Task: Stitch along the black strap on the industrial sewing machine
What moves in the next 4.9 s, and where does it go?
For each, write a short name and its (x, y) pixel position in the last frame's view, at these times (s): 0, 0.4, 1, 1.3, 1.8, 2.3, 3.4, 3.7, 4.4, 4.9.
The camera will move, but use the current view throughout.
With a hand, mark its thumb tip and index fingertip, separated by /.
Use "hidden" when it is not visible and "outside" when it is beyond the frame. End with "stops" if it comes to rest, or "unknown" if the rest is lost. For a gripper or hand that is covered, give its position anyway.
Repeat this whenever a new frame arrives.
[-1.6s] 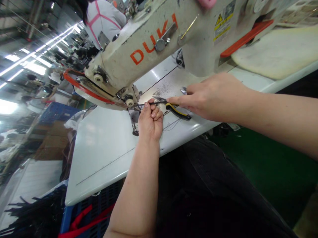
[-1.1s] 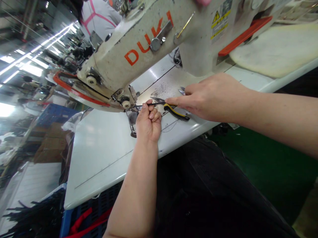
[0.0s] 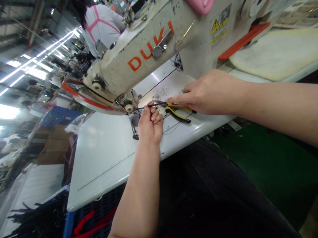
black strap: hidden hidden hidden hidden hidden hidden (143, 145) (143, 144) (130, 154) (131, 121)
black-handled screwdriver: (163, 104) (161, 101) (166, 102) (165, 101) (166, 101) (178, 90) (179, 83) stops
left hand: (146, 103)/(152, 103) (146, 103)/(152, 102) (148, 102)/(152, 103) (147, 101)/(152, 103) (147, 101)/(152, 103) (159, 98)/(162, 101) (121, 145)/(130, 146) (118, 147)/(129, 148) (133, 123)/(141, 125) (125, 121)/(132, 118)
right hand: (181, 103)/(170, 100) (188, 98)/(167, 98) (181, 100)/(172, 100) (181, 100)/(171, 101) (179, 100)/(168, 100) (188, 91)/(180, 89) (145, 115)/(153, 110) (145, 113)/(151, 108) (146, 132)/(152, 126) (150, 133)/(147, 123)

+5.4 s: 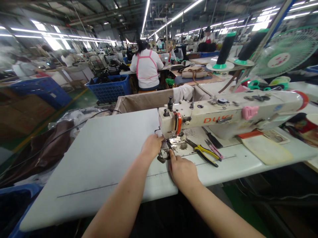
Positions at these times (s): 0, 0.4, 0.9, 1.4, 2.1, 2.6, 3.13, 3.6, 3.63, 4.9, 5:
black strap: (169, 145) (169, 145) (169, 144) (170, 145) (170, 147) (170, 148) (170, 148) (169, 147) (168, 147) (173, 159) (175, 161)
left hand: (159, 140)/(164, 140) (160, 142)/(164, 140) (159, 142)/(163, 140) (158, 139)/(161, 140) (158, 143)/(160, 144) (158, 143)/(159, 144) (158, 137)/(159, 138) (165, 135)/(164, 134) (165, 135)/(164, 134) (141, 128)/(143, 122) (147, 133)/(151, 130)
right hand: (174, 161)/(171, 150) (174, 160)/(170, 150) (174, 159)/(171, 149) (176, 164)/(172, 152) (178, 167)/(173, 153) (179, 167)/(173, 154) (178, 169)/(174, 154) (178, 169)/(173, 155) (178, 169)/(174, 155) (181, 180)/(183, 165) (180, 179)/(180, 179)

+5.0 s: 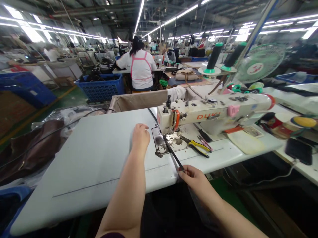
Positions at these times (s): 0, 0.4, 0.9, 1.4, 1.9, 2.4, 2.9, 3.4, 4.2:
black strap: (173, 154) (177, 161) (178, 167) (178, 167) (177, 166) (177, 165) (178, 166) stops
left hand: (145, 131)/(148, 128) (168, 152)/(170, 144) (169, 153)/(170, 150) (170, 153)/(171, 151) (167, 152)/(171, 145) (168, 151)/(171, 145) (168, 152)/(171, 149) stops
right hand: (177, 170)/(177, 170) (190, 193)/(191, 209) (193, 210)/(191, 226) (192, 208)/(189, 223) (192, 208)/(189, 224) (191, 209)/(188, 224) (190, 199)/(186, 207) (189, 196)/(186, 211) (190, 204)/(188, 218)

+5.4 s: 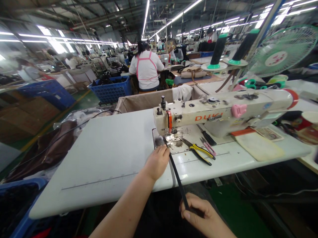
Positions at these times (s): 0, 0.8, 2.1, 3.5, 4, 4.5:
right hand: (183, 211)/(183, 219) (184, 209)/(183, 228) (184, 212)/(182, 229) unknown

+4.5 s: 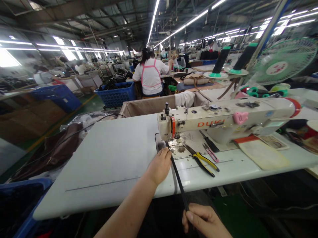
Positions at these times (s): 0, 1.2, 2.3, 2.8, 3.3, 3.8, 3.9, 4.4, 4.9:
right hand: (185, 210)/(184, 228) (184, 209)/(179, 221) (185, 215)/(183, 234) (185, 216)/(183, 233) (182, 208)/(178, 214) (185, 210)/(181, 224) (185, 211)/(181, 224) (185, 211)/(183, 229) (184, 213)/(184, 232)

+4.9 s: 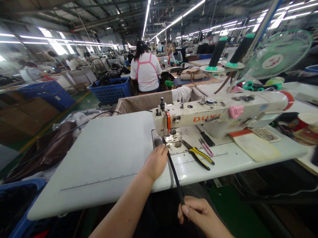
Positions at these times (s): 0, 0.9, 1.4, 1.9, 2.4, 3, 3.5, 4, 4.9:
right hand: (180, 206)/(180, 223) (180, 204)/(179, 215) (175, 186)/(173, 189) (176, 183)/(174, 191) (179, 192)/(177, 206) (179, 198)/(178, 218) (178, 204)/(180, 215) (179, 199)/(176, 213) (180, 202)/(180, 222)

